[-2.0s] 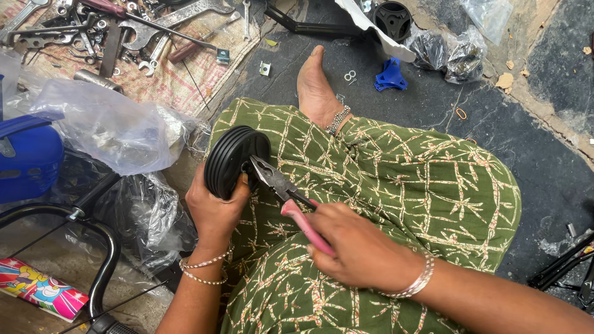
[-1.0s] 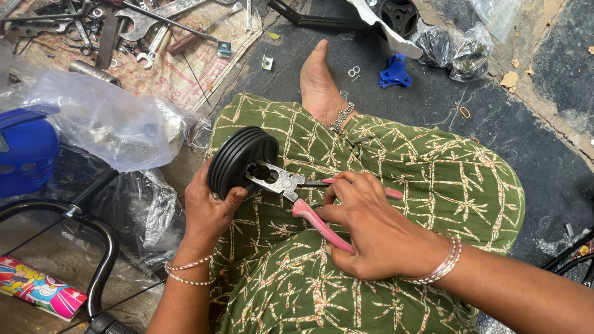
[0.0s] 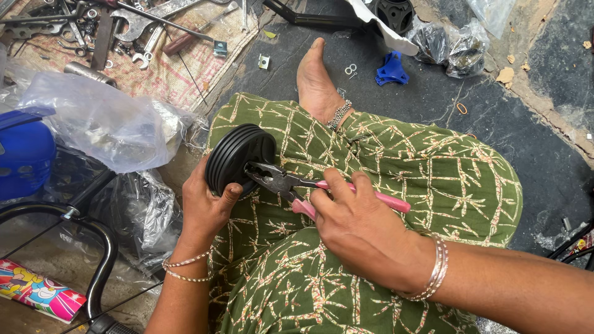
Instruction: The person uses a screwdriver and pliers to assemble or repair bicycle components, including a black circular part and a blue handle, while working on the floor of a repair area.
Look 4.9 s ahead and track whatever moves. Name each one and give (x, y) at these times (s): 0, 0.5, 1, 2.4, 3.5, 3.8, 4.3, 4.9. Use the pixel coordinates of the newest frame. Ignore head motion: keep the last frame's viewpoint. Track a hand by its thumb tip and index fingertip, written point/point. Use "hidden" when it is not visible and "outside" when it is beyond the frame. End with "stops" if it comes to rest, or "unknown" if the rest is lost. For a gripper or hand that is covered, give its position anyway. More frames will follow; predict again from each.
black training wheel with metal bracket: (240, 161) (238, 158) (232, 156) (229, 148) (280, 149) (291, 141) (270, 152) (272, 150)
pink-handled pliers: (295, 186) (304, 190) (288, 191) (271, 195) (451, 163) (436, 102) (399, 109) (405, 111)
left hand: (245, 184)/(221, 153) (234, 178)/(220, 151) (221, 183)/(211, 148) (215, 177)/(204, 142) (259, 120)/(265, 123) (282, 116)/(276, 123) (252, 132)/(261, 133) (250, 127)/(262, 137)
right hand: (336, 229)/(333, 211) (345, 248)/(320, 211) (316, 258)/(297, 221) (278, 263)/(280, 249) (446, 217)/(413, 193) (430, 150)/(424, 129) (403, 134)/(406, 131) (395, 93)/(403, 78)

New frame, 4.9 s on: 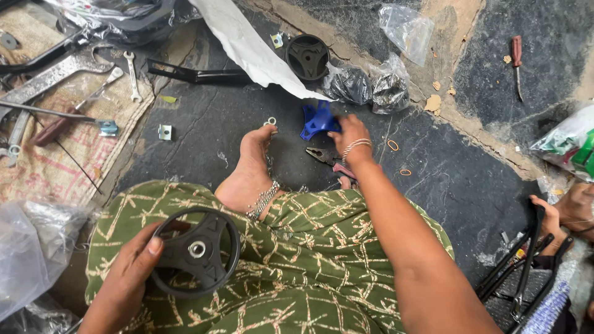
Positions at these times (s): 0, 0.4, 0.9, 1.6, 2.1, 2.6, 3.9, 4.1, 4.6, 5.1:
black training wheel with metal bracket: (195, 251) (209, 242) (214, 259) (221, 254) (216, 262) (213, 260) (207, 309) (208, 305) (209, 269) (187, 248)
blue three-spoke hub cap: (319, 120) (308, 167) outside (176, 333) outside outside outside outside outside (128, 323)
left hand: (159, 239)/(183, 232) (159, 231)/(197, 219) (159, 242)/(203, 232) (177, 234)/(202, 233) (187, 253)/(204, 228) (214, 277)/(191, 236) (216, 333)/(190, 296) (214, 332)/(189, 293) (198, 296)/(183, 249) (157, 249)/(161, 223)
right hand: (331, 136)/(337, 120) (312, 176)/(307, 157) (255, 261)/(227, 246) (255, 250)/(226, 236) (256, 245)/(227, 236) (257, 259)/(230, 239) (237, 314)/(213, 263) (233, 303)/(218, 259) (234, 246)/(226, 227) (220, 266)/(213, 241)

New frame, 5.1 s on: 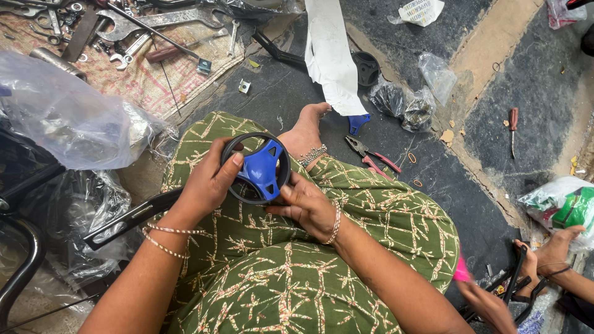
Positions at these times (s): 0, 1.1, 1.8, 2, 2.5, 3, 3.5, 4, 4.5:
blue three-spoke hub cap: (261, 169) (263, 156) (261, 157) (260, 157) (260, 165) (266, 169) (271, 177) stops
left hand: (240, 156)/(236, 144) (241, 139)/(240, 139) (241, 138)/(242, 142) (241, 138)/(241, 142) (243, 148)/(236, 140) (240, 151)/(244, 139) (259, 180)/(242, 146) (269, 187)/(248, 150) (258, 176)/(242, 151)
right hand: (285, 186)/(272, 173) (278, 173)/(271, 179) (276, 188)/(271, 174) (275, 188)/(270, 175) (279, 176)/(280, 155) (275, 191)/(273, 163) (272, 201)/(277, 168) (275, 198)/(272, 166) (274, 197)/(279, 161)

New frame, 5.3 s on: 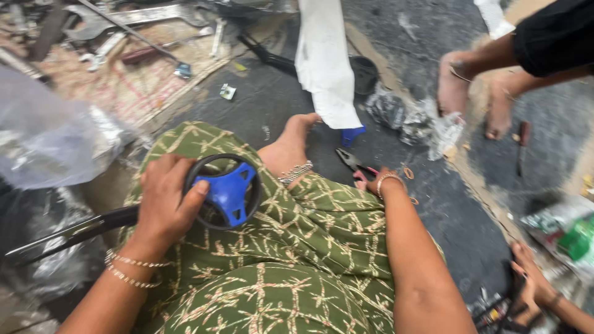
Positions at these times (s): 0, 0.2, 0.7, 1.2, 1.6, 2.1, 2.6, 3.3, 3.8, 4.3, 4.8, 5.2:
pink-handled pliers: (357, 168) (359, 167) (365, 164) (298, 238) (261, 228) (259, 230) (264, 225) (259, 206) (269, 198) (278, 194) (226, 214) (225, 214)
left hand: (207, 186)/(195, 162) (204, 182)/(197, 163) (200, 172)/(203, 153) (210, 168)/(210, 152) (210, 169)/(208, 154) (205, 169)/(205, 152) (191, 198)/(192, 156) (216, 237)/(195, 162) (215, 231)/(192, 158) (218, 227)/(191, 156) stops
right hand: (359, 182)/(383, 170) (354, 183)/(383, 169) (373, 181)/(387, 165) (318, 252)/(323, 219) (285, 254)/(280, 209) (287, 247)/(280, 205) (279, 246)/(293, 201) (267, 237)/(276, 188) (279, 227)/(290, 179) (283, 224)/(289, 175) (275, 251)/(255, 194) (271, 248)/(254, 196)

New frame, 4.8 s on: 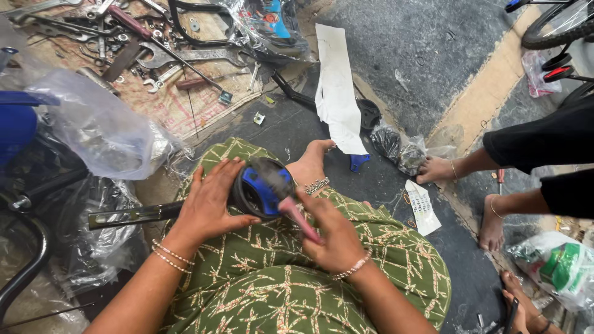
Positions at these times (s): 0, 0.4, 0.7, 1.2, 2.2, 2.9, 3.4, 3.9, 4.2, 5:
black training wheel with metal bracket: (262, 188) (263, 188) (263, 186) (265, 185) (264, 183) (261, 182) (264, 183) (262, 183) (222, 192) (212, 187)
pink-handled pliers: (284, 199) (283, 199) (321, 197) (324, 196) (316, 208) (282, 197) (298, 197) (350, 185) (400, 196) (397, 200)
blue three-spoke hub cap: (264, 187) (265, 187) (268, 185) (267, 182) (266, 179) (262, 181) (265, 180) (264, 180) (222, 189) (211, 185)
left hand: (257, 225)/(238, 160) (258, 223)/(240, 161) (259, 222)/(240, 159) (261, 222)/(238, 157) (261, 216)/(238, 157) (259, 217)/(237, 158) (263, 217)/(241, 157) (249, 214)/(230, 154) (208, 219)/(196, 189) (201, 218)/(185, 195)
right hand: (308, 246)/(296, 194) (305, 243)/(295, 195) (315, 222)/(342, 182) (317, 221)/(344, 182) (312, 231)/(338, 199) (305, 244)/(298, 194) (302, 240)/(310, 188) (340, 224)/(356, 182) (394, 220)/(408, 193) (388, 218)/(413, 194)

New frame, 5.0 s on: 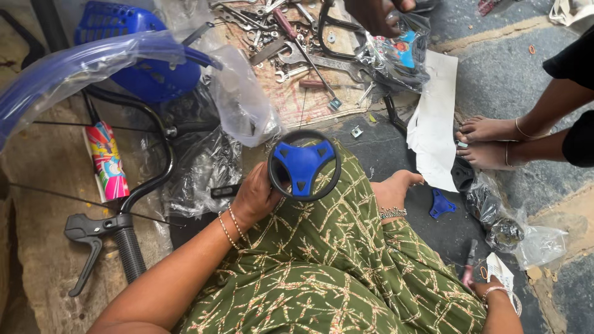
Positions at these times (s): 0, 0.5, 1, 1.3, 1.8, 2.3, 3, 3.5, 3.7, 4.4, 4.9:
black training wheel with metal bracket: (303, 165) (293, 138) (283, 168) (285, 173) (304, 187) (325, 189) (342, 180) (266, 142) (272, 156) (276, 176) (276, 176)
pink-handled pliers: (471, 267) (478, 272) (461, 271) (454, 272) (475, 194) (429, 4) hidden hidden hidden hidden hidden
blue three-spoke hub cap: (303, 163) (299, 127) (297, 158) (298, 160) (311, 170) (326, 169) (333, 165) hidden hidden hidden hidden
black handlebar with colorful pad: (169, 133) (169, 133) (169, 133) (169, 133) (169, 133) (169, 133) (169, 133) (169, 133) (169, 133) (182, 149) (186, 151)
left hand: (284, 187)/(281, 163) (286, 168)/(284, 150) (278, 185)/(281, 176) (277, 188)/(280, 176) (290, 195)/(293, 182) (302, 195)/(303, 186) (311, 198)/(313, 193) (265, 169)/(257, 163) (253, 177)/(247, 173) (196, 156)/(170, 150) (179, 161)/(171, 169)
right hand: (452, 281)/(493, 270) (467, 270)/(486, 268) (455, 265)/(470, 278) (449, 267)/(462, 275) (488, 192)/(507, 196) (425, 6)/outside (424, 173)/(437, 165) (452, 250)/(459, 242) (460, 244)/(463, 239) (458, 250)/(462, 244) (454, 246)/(458, 240)

